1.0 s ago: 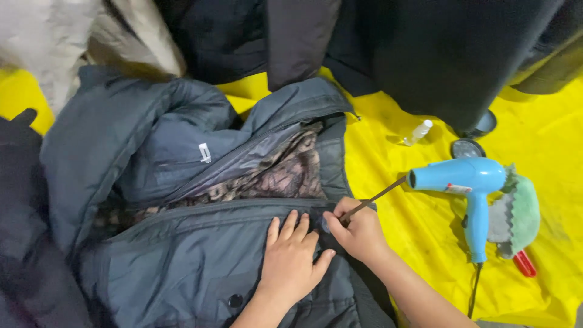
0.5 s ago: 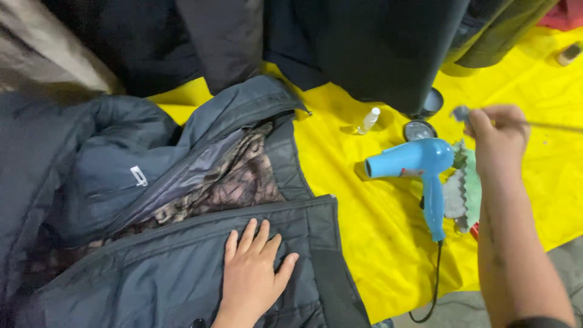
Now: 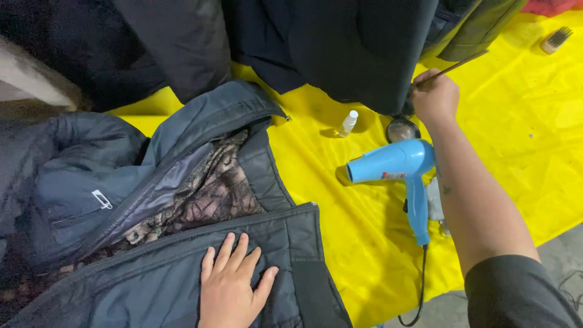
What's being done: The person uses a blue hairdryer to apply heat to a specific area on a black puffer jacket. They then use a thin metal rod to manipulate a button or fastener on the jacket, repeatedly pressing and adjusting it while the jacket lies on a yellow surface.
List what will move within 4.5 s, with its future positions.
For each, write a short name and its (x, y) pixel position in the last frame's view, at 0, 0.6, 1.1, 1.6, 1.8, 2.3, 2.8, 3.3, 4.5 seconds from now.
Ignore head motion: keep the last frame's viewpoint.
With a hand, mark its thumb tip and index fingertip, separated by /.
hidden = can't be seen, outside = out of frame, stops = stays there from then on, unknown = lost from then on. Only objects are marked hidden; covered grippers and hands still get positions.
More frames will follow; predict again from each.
thin brown metal rod: (451, 68) hidden hidden (259, 182) (256, 207) (252, 208) (232, 225) (221, 233) (221, 201)
small blue-gray cloth wad: hidden hidden (426, 143) (222, 238) (243, 232) (230, 237) (216, 251) (204, 245) (222, 251)
left hand: (275, 269)/(260, 250) (273, 271)/(259, 251) (241, 267)/(221, 246) (240, 267)/(224, 250) (225, 274)/(212, 256) (220, 278)/(212, 259) (228, 278)/(220, 264) (226, 279)/(218, 266) (228, 278)/(223, 263)
right hand: (412, 87)/(410, 80) (430, 86)/(431, 80) (389, 148)/(393, 146) (222, 225)/(229, 223) (241, 228)/(249, 223) (230, 234)/(234, 230) (215, 242)/(223, 242) (209, 249)/(209, 241) (221, 245)/(228, 241)

